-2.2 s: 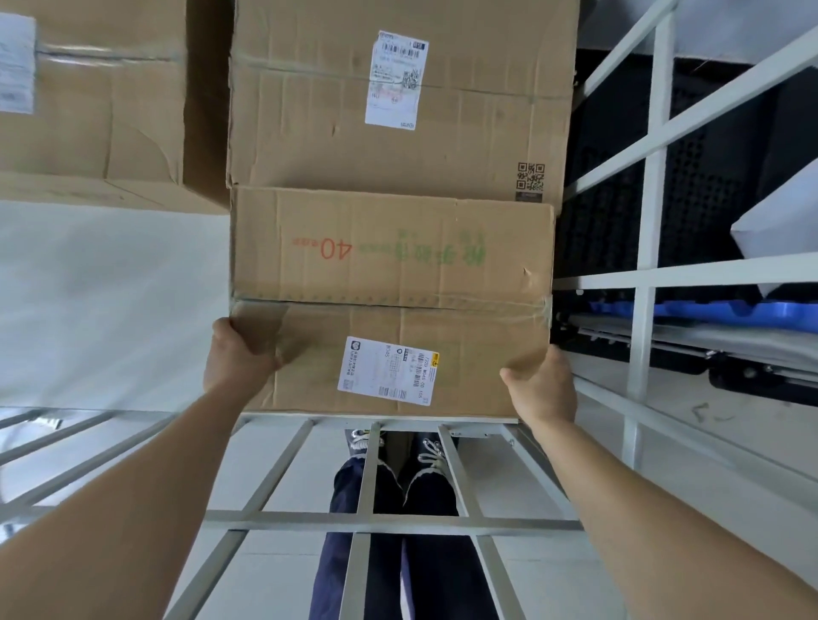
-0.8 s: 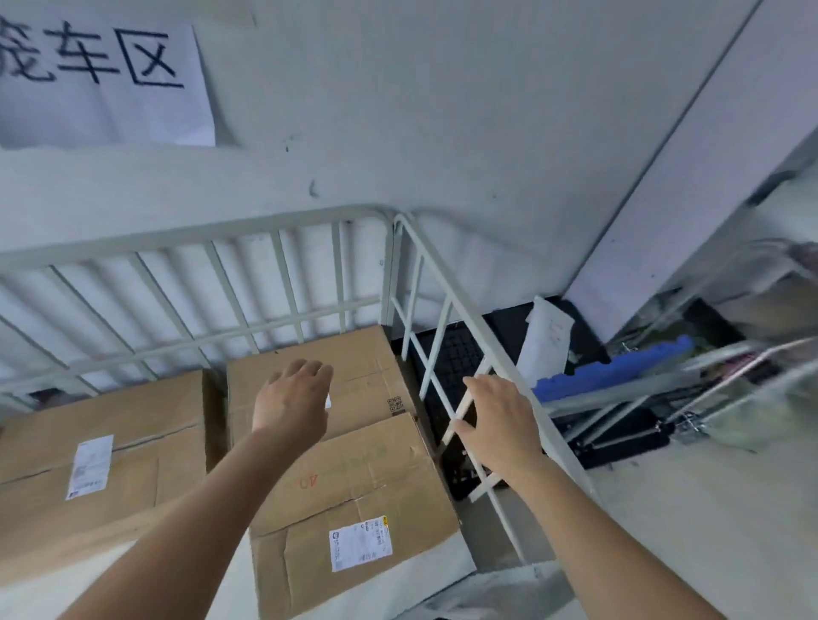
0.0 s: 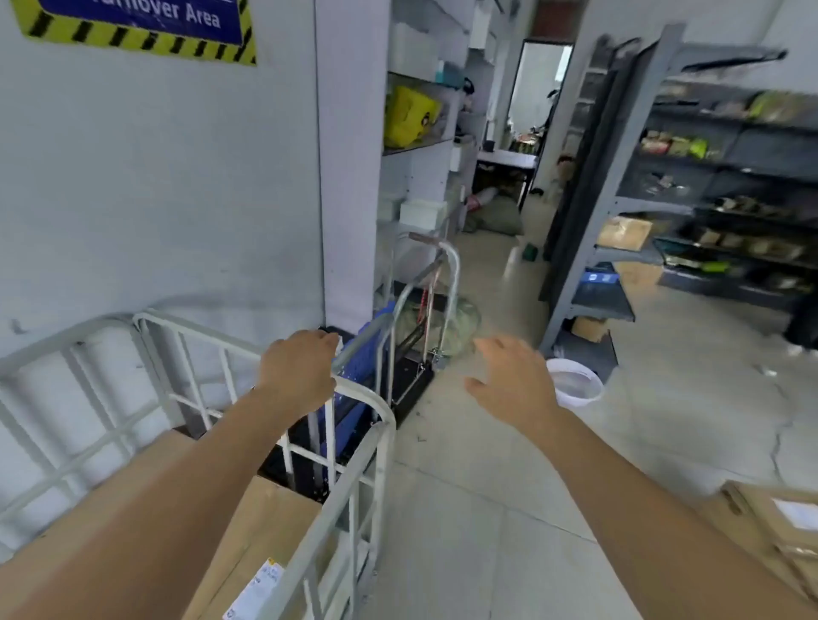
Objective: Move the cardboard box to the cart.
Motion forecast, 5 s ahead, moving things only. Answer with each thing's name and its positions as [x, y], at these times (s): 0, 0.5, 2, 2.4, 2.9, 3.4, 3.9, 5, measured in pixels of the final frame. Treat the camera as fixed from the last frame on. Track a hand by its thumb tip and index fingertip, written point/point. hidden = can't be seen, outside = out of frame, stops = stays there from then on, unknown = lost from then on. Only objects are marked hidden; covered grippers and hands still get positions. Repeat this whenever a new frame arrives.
left hand: [326, 369]/[331, 344] [486, 408]/[498, 395] unknown
right hand: [464, 372]/[472, 338] [674, 491]/[702, 446] unknown

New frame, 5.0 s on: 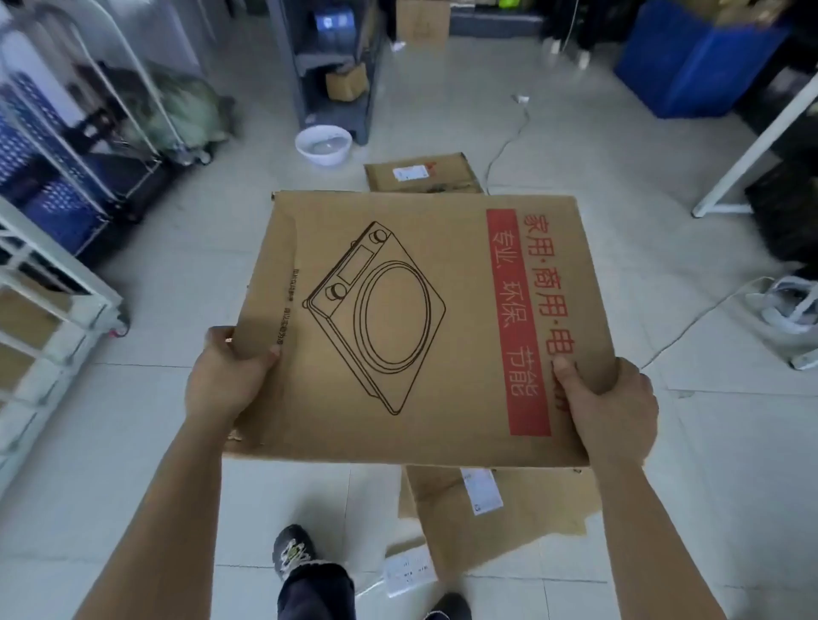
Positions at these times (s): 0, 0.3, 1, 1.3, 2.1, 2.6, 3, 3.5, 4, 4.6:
induction cooker box with red stripe: [422, 329] [303, 275] outside outside outside outside outside outside outside outside
left hand: [275, 343]/[239, 330] [79, 307]/[35, 301] outside outside outside outside outside outside outside outside
right hand: [559, 355]/[597, 367] [396, 266]/[450, 273] outside/[39, 153] outside outside outside outside outside outside outside

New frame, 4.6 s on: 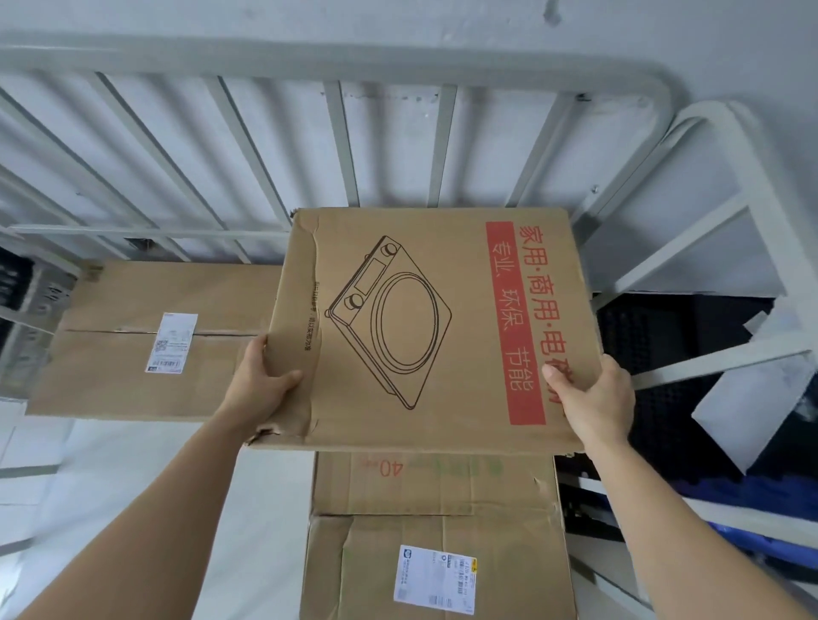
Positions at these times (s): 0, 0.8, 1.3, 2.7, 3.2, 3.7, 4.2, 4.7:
induction cooker box with red stripe: [431, 329] [436, 331] [436, 337] [159, 348] [108, 339] [123, 329] [99, 331] outside
left hand: [298, 374]/[273, 338] [326, 374]/[306, 344] [330, 390]/[309, 358] [28, 417]/outside outside [25, 405]/[0, 376] [16, 406]/outside outside
right hand: [541, 365]/[580, 366] [526, 371]/[569, 361] [510, 385]/[551, 355] [267, 407]/[334, 379] [203, 402]/[259, 372] [208, 408]/[256, 380] [197, 410]/[235, 375] [116, 417]/[153, 376]

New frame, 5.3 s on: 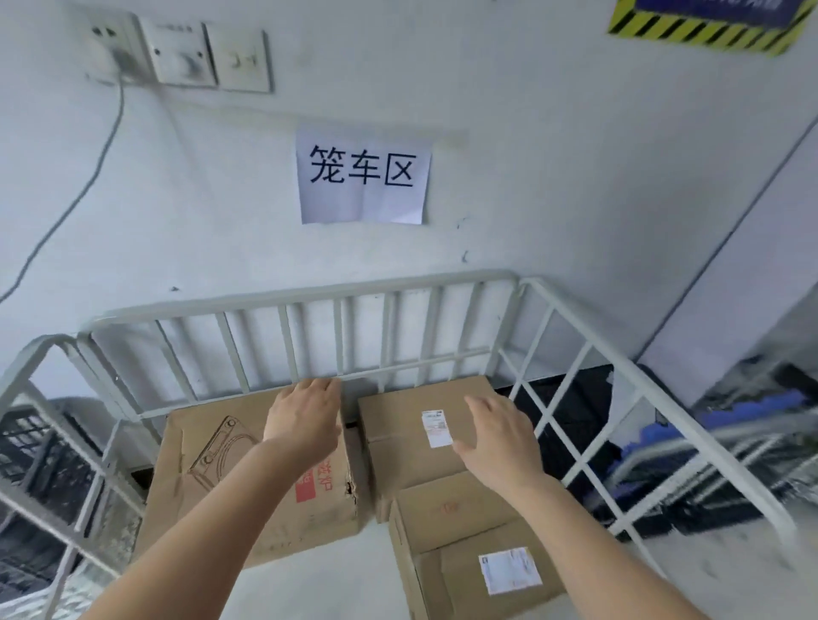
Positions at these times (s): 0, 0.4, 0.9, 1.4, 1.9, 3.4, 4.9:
left hand: [341, 417]/[341, 384] [492, 431]/[501, 389] outside unknown
right hand: [451, 433]/[464, 396] [660, 509]/[699, 463] unknown

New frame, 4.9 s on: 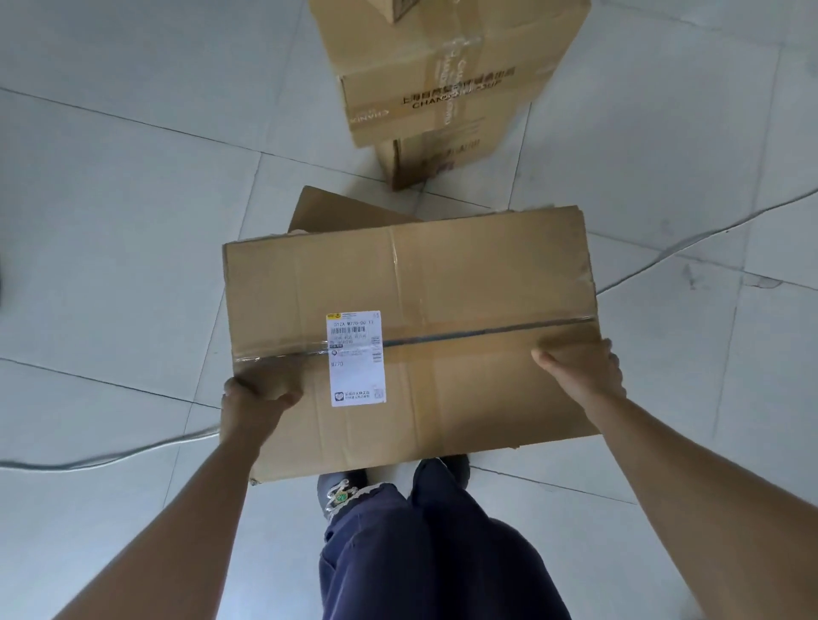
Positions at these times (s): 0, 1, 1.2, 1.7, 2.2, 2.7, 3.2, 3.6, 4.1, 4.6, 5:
flat taped cardboard box with white label: [415, 341] [167, 360] outside hidden hidden hidden hidden hidden hidden hidden hidden
left hand: [301, 394]/[245, 388] outside outside unknown
right hand: [532, 350]/[596, 347] [601, 325]/[776, 286] [498, 186]/outside unknown

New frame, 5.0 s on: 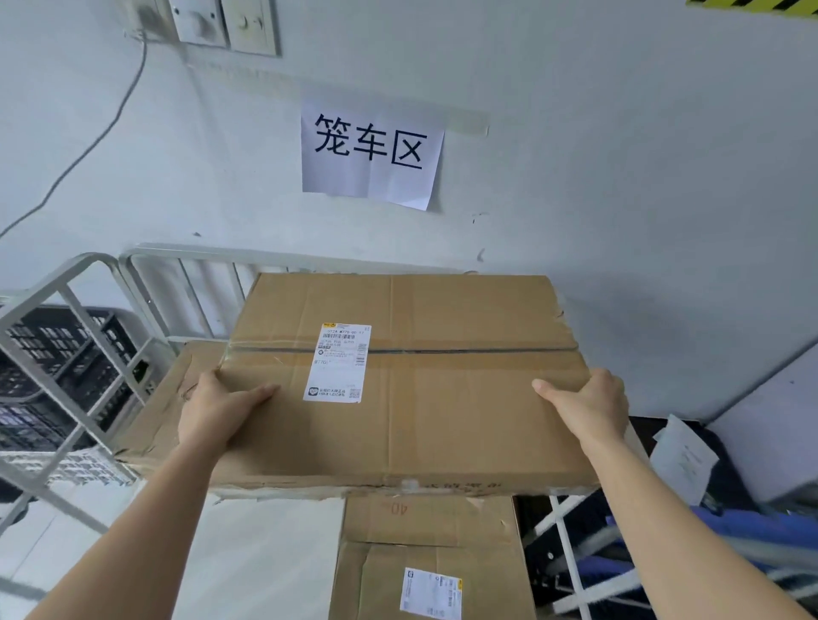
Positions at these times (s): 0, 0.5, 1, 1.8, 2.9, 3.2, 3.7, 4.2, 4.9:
flat taped cardboard box with white label: [400, 380] [417, 345] [422, 360] [418, 391] [420, 402] [420, 402] [420, 402] [420, 402] hidden
left hand: [276, 381]/[222, 371] [327, 365]/[283, 354] [351, 383]/[317, 368] [353, 423]/[326, 408] [372, 452]/[365, 425] [383, 433]/[382, 414] [456, 396]/[467, 378] [673, 579]/[725, 521] unknown
right hand: [530, 377]/[577, 378] [506, 370]/[532, 371] [490, 393]/[512, 395] [482, 432]/[503, 427] [465, 457]/[476, 433] [473, 444]/[486, 428] [553, 445]/[582, 412] outside unknown

